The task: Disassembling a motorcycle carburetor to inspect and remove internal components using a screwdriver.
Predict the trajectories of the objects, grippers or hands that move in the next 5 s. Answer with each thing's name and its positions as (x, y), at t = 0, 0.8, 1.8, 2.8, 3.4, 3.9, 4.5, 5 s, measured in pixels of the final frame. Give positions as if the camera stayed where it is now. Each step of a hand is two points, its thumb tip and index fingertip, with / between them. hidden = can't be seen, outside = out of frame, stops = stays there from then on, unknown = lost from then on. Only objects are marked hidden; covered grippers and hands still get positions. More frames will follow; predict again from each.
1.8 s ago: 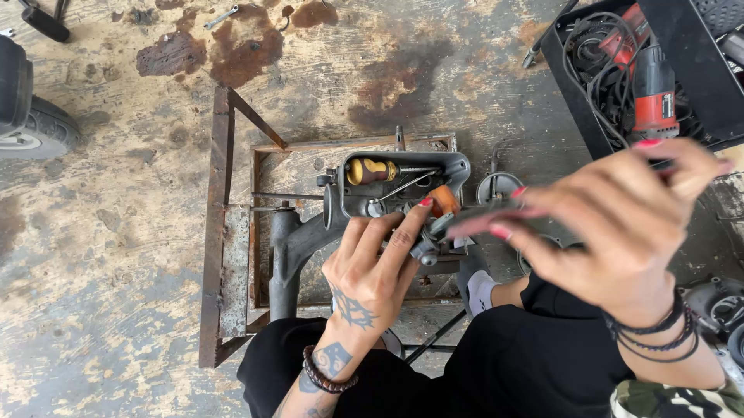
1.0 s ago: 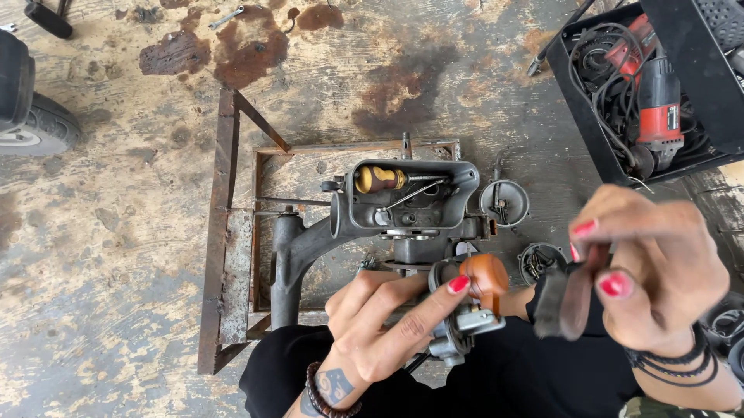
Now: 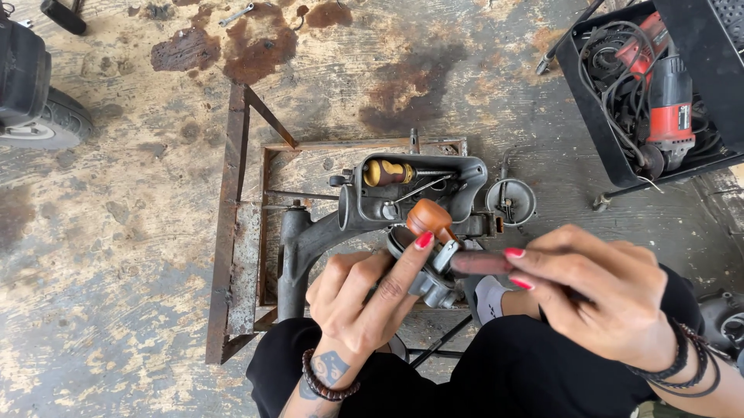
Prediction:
carburetor cover with orange float: (428, 255) (422, 252) (409, 249) (460, 251) (488, 263) (475, 244) (432, 215) (434, 214)
red-handled wire brush: (506, 264) (498, 266) (615, 220) (561, 343) (640, 285) (584, 234) (501, 218) (489, 244)
left hand: (421, 270)/(423, 241) (409, 267)/(420, 238) (429, 284)/(390, 231) (450, 284)/(446, 245) (483, 314)/(466, 240) (456, 283)/(461, 239) (407, 243)/(413, 203) (413, 249)/(415, 208)
right hand: (517, 268)/(513, 254) (506, 275)/(508, 266) (595, 222)/(613, 218) (505, 287)/(508, 276) (526, 267)/(536, 252) (507, 242)/(517, 223) (505, 224)/(515, 213) (484, 256)/(496, 236)

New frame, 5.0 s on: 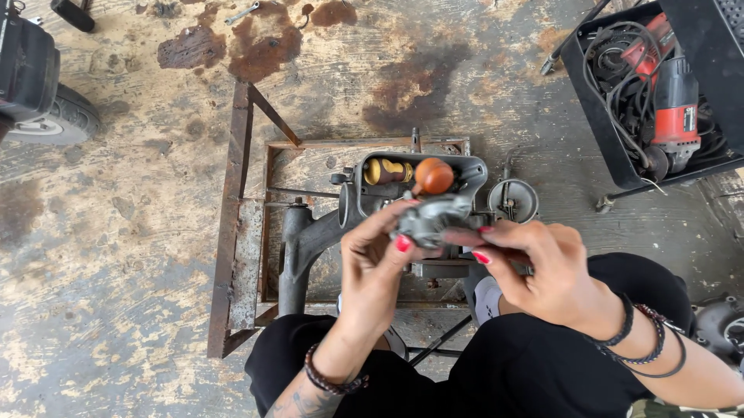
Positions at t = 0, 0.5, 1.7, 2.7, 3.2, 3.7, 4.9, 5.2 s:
carburetor cover with orange float: (432, 211) (451, 228) (438, 224) (458, 267) (460, 303) (460, 284) (456, 265) (446, 240)
red-handled wire brush: (488, 243) (532, 237) (483, 271) (526, 248) (536, 252) (569, 219) (532, 238) (529, 242)
left hand: (411, 245)/(414, 205) (416, 233)/(438, 209) (432, 243)/(409, 186) (454, 280)/(462, 229) (452, 301)/(485, 257) (453, 293)/(468, 235) (450, 291)/(448, 234) (449, 270)/(448, 221)
right hand: (483, 254)/(494, 235) (484, 271)/(509, 189) (479, 241)/(467, 220) (492, 306)/(508, 271) (500, 319)/(517, 276) (570, 228)/(556, 209) (518, 244)/(534, 243) (519, 251)/(528, 238)

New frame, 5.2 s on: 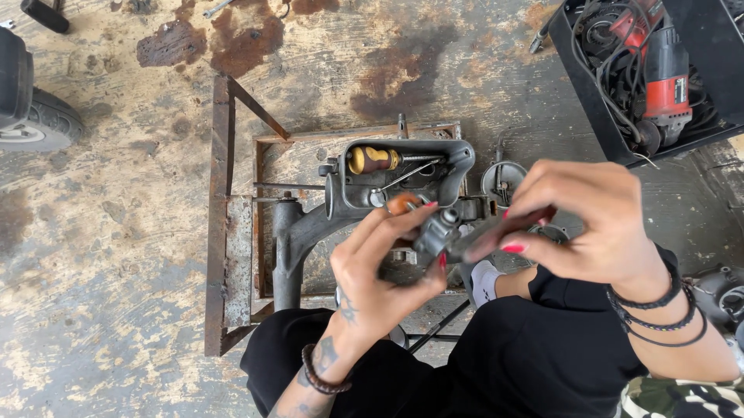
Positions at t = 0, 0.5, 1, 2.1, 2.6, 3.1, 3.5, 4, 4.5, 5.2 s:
carburetor cover with orange float: (430, 228) (411, 216) (416, 210) (435, 225) (446, 240) (445, 245) (444, 247) (452, 258) (454, 251) (436, 237)
red-handled wire brush: (514, 225) (488, 214) (498, 208) (519, 216) (540, 216) (560, 263) (540, 239) (540, 229) (538, 229) (522, 223)
left hand: (435, 258)/(431, 208) (427, 234)/(408, 206) (426, 230)/(406, 210) (442, 260)/(426, 242) (451, 290)/(446, 272) (444, 286)/(451, 294) (442, 290)/(455, 296) (444, 305)/(454, 309) (455, 302)/(431, 263) (438, 278)/(397, 231)
right hand: (503, 235)/(512, 221) (473, 220)/(504, 210) (496, 208)/(521, 212) (506, 214)/(521, 214) (535, 200)/(540, 209) (487, 281)/(495, 232) (551, 303)/(494, 218) (522, 286)/(496, 214) (496, 305)/(510, 223) (490, 241)/(531, 213)

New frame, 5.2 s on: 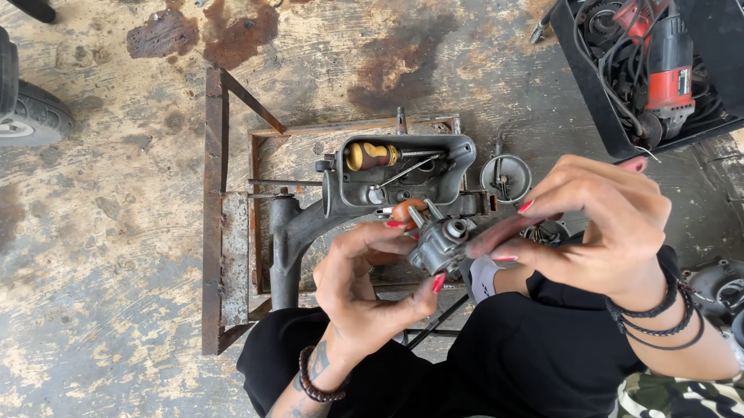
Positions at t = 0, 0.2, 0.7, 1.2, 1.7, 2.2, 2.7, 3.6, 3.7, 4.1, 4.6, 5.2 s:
carburetor cover with orange float: (437, 238) (435, 239) (448, 260) (440, 237) (440, 247) (407, 219) (426, 233) (442, 275) (445, 277) (449, 282) (449, 278) (451, 275)
red-handled wire brush: (525, 223) (521, 225) (518, 216) (500, 258) (500, 265) (488, 275) (515, 224) (517, 253) (530, 243) (545, 232) (524, 260) (522, 258)
left hand: (438, 280)/(396, 232) (433, 277)/(393, 226) (424, 271)/(430, 187) (429, 263)/(430, 197) (441, 282)/(434, 211) (404, 239)/(387, 189) (425, 252)/(420, 199) (432, 277)/(458, 228) (434, 281)/(462, 232) (437, 286)/(438, 274) (438, 284)/(433, 271) (443, 281)/(466, 231)
right hand: (492, 241)/(535, 212) (495, 246)/(539, 220) (512, 225)/(526, 197) (497, 252)/(500, 191) (485, 250)/(485, 198) (475, 283)/(442, 247) (502, 233)/(494, 232) (470, 323)/(479, 301) (481, 315)/(487, 288) (487, 308)/(503, 270) (469, 343)/(483, 305) (460, 336)/(481, 302)

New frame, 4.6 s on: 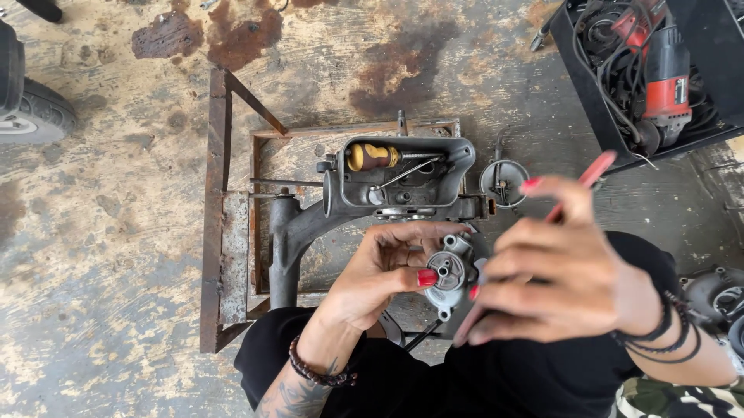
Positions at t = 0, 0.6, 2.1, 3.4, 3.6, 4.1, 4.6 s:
carburetor cover with orange float: (448, 275) (449, 273) (441, 247) (420, 223) (423, 221) (413, 220) (429, 219)
red-handled wire brush: (521, 258) (519, 256) (511, 231) (512, 221) (505, 230) (487, 227) (509, 233)
left hand: (437, 281)/(432, 269) (441, 278)/(464, 230) (435, 264)/(443, 210) (424, 236)/(412, 193) (429, 235)/(413, 194) (411, 228)/(394, 192) (424, 235)/(409, 209)
right hand: (467, 339)/(480, 301) (457, 332)/(478, 299) (497, 237)/(500, 210) (481, 233)/(482, 219) (458, 251)/(456, 248) (482, 237)/(479, 221) (455, 273)/(466, 200)

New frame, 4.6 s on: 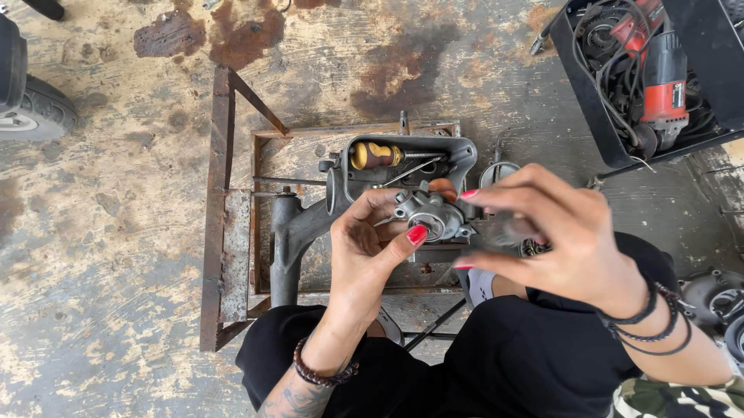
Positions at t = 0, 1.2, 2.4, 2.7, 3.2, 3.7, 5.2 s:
carburetor cover with orange float: (432, 216) (454, 240) (452, 244) (444, 242) (441, 235) (445, 244) (441, 254)
red-handled wire brush: (511, 230) (527, 277) (554, 248) (535, 238) (560, 243) (567, 256) (539, 200)
left hand: (428, 231)/(413, 206) (452, 283)/(433, 199) (453, 283)/(445, 214) (447, 267)/(442, 212) (436, 269)/(437, 221) (452, 271)/(441, 214) (434, 270)/(421, 261)
right hand: (458, 269)/(470, 197) (486, 257)/(498, 233) (473, 270)/(472, 210) (467, 276)/(473, 194) (483, 264)/(493, 226) (482, 252)/(492, 231) (500, 238)/(499, 217)

